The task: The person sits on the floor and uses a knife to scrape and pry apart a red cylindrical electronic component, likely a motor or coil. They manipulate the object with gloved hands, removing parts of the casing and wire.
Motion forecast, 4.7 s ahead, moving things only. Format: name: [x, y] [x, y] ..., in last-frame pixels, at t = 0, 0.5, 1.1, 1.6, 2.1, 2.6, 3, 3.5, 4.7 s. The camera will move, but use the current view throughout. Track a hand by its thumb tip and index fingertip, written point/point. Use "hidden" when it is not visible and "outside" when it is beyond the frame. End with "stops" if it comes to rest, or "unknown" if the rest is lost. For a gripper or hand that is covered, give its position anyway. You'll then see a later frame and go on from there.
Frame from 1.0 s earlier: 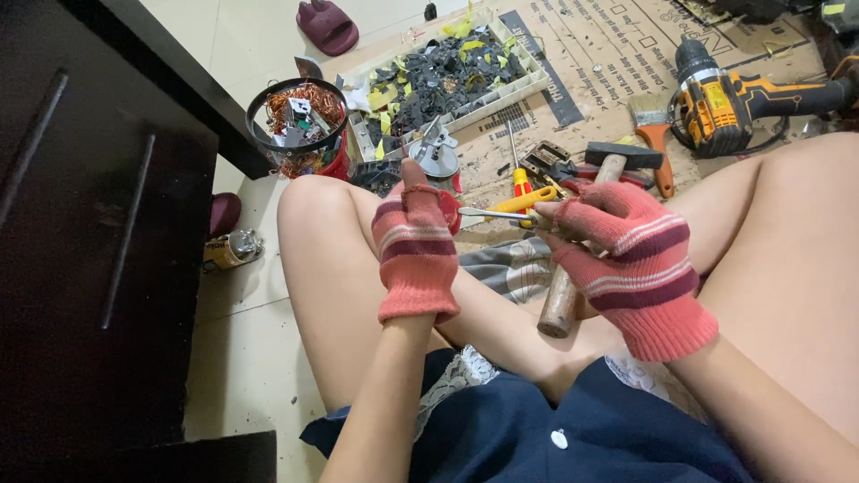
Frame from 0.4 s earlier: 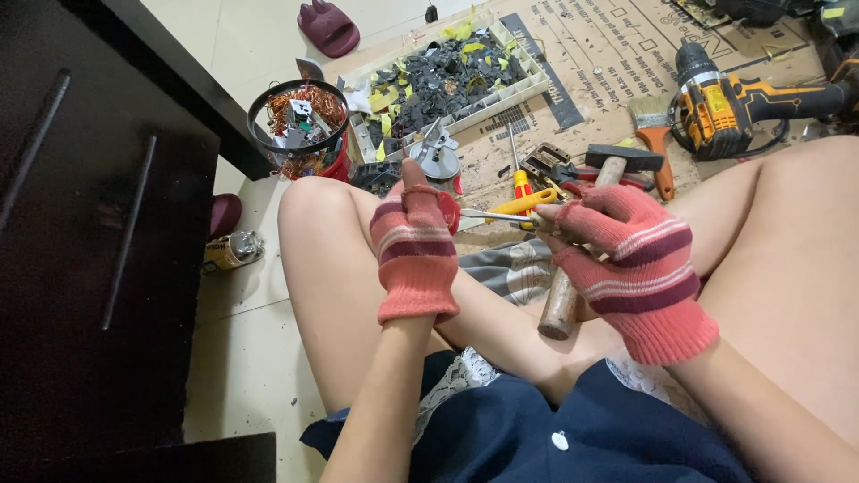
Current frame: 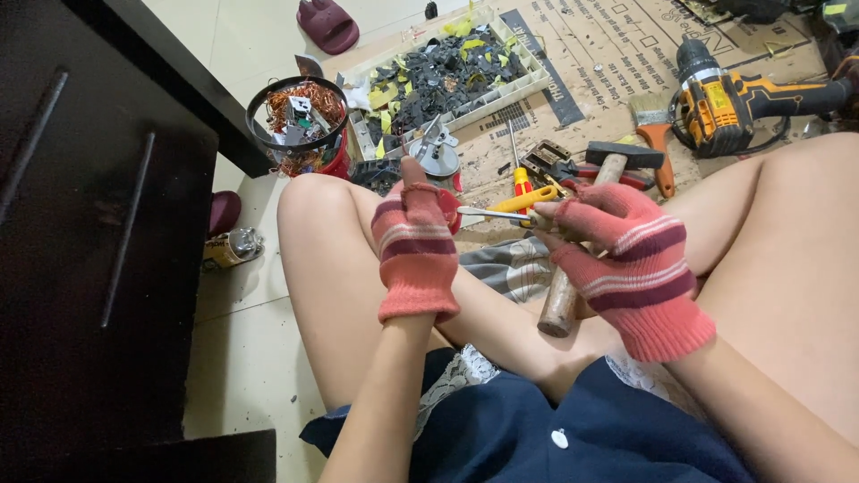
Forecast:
red spool of copper wire: [444, 211] [444, 210] [470, 211] [493, 208] [499, 211] [496, 206] [503, 243] [520, 271] [531, 155]
screwdriver with worn beige handle: [533, 219] [524, 225] [576, 173] [552, 155] [527, 135] [527, 135] [527, 135] [527, 135] hidden
left hand: [423, 209]/[444, 186] [416, 224]/[431, 188] [431, 167]/[461, 193] [480, 174]/[491, 189] [486, 183]/[495, 187] [475, 182]/[480, 164] [514, 200]/[499, 178] [528, 274]/[515, 245] [558, 184]/[514, 134]
right hand: [543, 229]/[544, 204] [514, 235]/[526, 207] [566, 173]/[568, 169] [517, 172]/[515, 168] [528, 185]/[525, 190] [515, 185]/[517, 192] [528, 169]/[530, 177] [565, 182]/[573, 179] [591, 142]/[584, 143]

